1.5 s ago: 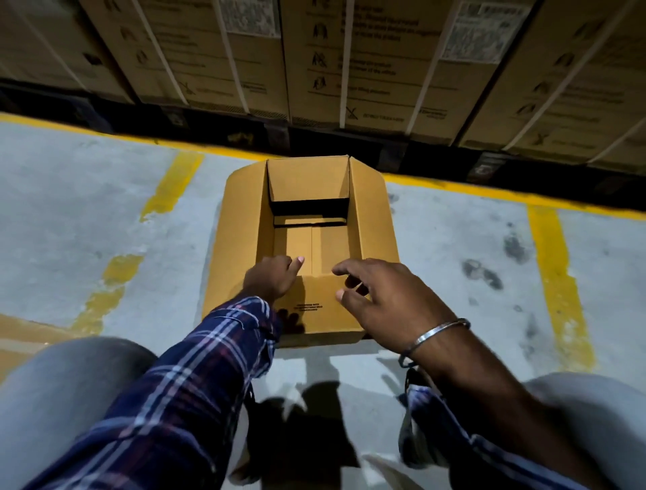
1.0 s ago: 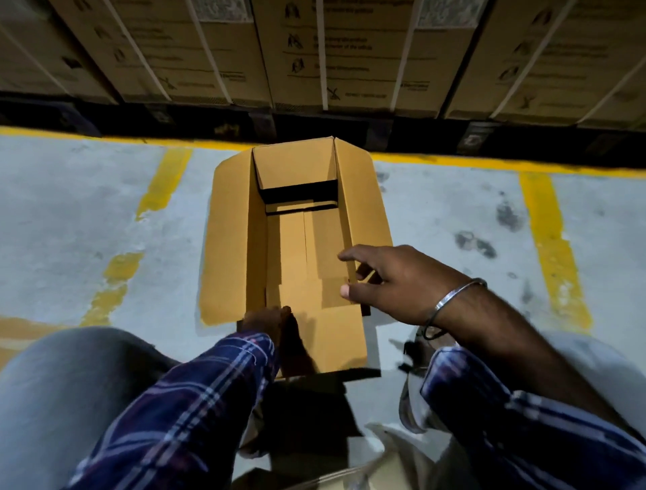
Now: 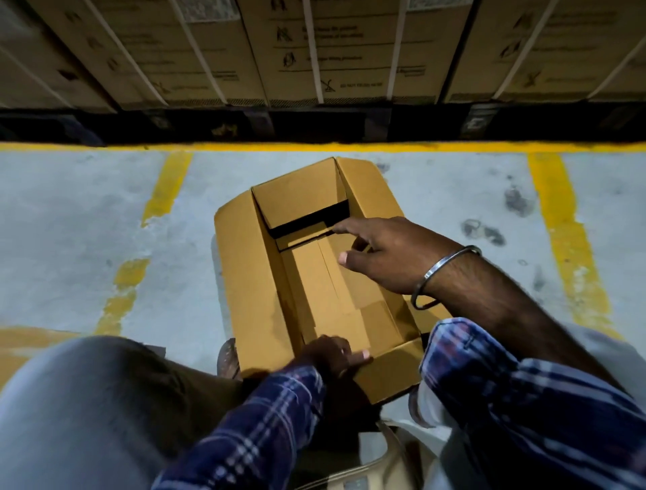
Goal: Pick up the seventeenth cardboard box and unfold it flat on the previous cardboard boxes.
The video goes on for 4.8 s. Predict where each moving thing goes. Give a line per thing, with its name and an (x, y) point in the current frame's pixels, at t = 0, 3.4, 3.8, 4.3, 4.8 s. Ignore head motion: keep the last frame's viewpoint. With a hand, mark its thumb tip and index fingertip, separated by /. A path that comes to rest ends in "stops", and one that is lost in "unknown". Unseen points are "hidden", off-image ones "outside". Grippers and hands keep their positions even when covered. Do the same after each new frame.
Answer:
brown Crompton cardboard box: (321, 278) (327, 270) (333, 261) (325, 271) (330, 270)
left hand: (370, 355)/(347, 362) (293, 351)/(274, 355) (310, 324)/(300, 329) (282, 285)/(286, 286) (253, 298)/(260, 296)
right hand: (338, 251)/(330, 222) (330, 340)/(333, 321) (334, 359)/(344, 330) (327, 313)/(325, 314) (321, 359)/(325, 350)

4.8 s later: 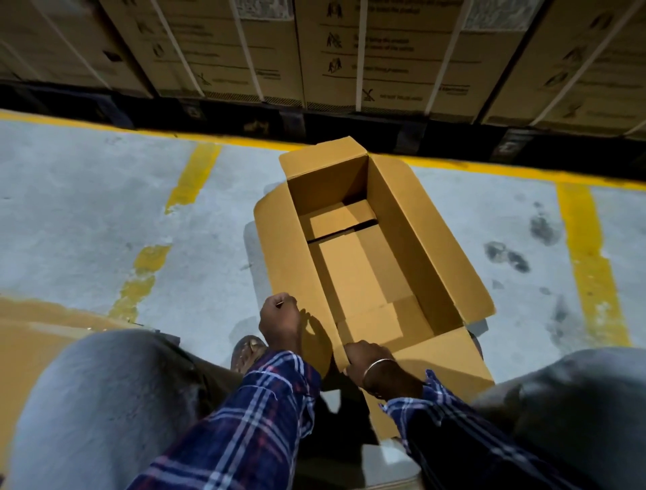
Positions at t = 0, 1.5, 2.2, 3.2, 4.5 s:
brown Crompton cardboard box: (361, 278) (326, 235) (325, 242) (322, 245) (318, 246)
left hand: (287, 298)/(292, 297) (359, 311)/(335, 282) (294, 293)/(258, 275) (317, 278)/(300, 254) (329, 284)/(322, 286)
right hand: (347, 367)/(349, 358) (394, 307)/(396, 314) (341, 332)/(369, 275) (361, 322)/(370, 282) (381, 285)/(385, 286)

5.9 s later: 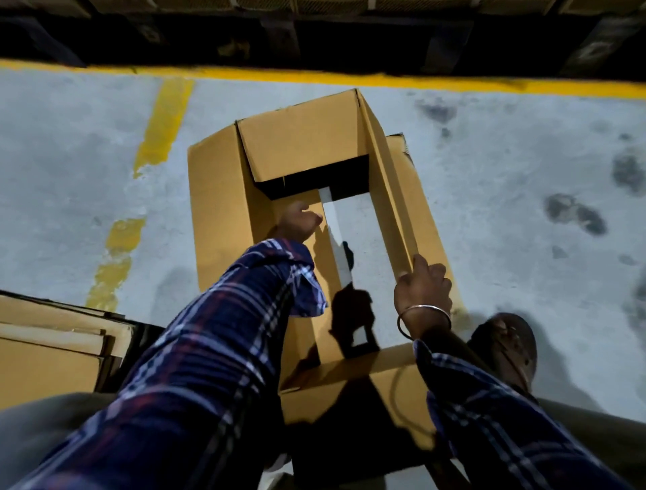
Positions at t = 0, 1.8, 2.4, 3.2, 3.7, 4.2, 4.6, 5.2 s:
brown Crompton cardboard box: (318, 263) (322, 254) (307, 270) (301, 351) (264, 232) (342, 196) (369, 178) (213, 237)
left hand: (319, 216)/(309, 210) (250, 251)/(203, 240) (159, 293)/(159, 299) (57, 221)/(209, 189) (340, 236)/(292, 127) (348, 296)/(391, 293) (299, 333)/(360, 291) (189, 270)/(215, 243)
right hand: (407, 275)/(416, 263) (412, 315)/(428, 298) (482, 256)/(476, 251) (497, 363)/(494, 409) (582, 249)/(355, 282) (510, 212)/(508, 199) (575, 169)/(596, 181) (414, 340)/(404, 386)

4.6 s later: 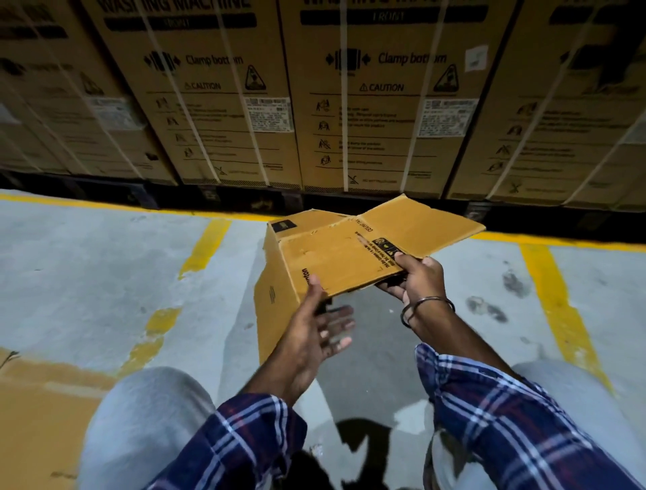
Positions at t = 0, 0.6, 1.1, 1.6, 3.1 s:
brown Crompton cardboard box: (338, 258) (286, 275) (294, 273) (288, 260) outside
left hand: (321, 279)/(336, 291) (279, 284)/(284, 280) (295, 295)/(299, 293) (245, 280)/(242, 274) outside
right hand: (396, 256)/(398, 258) (347, 288)/(352, 329) (368, 275)/(369, 275) (345, 265)/(355, 256) (10, 483)/(21, 483)

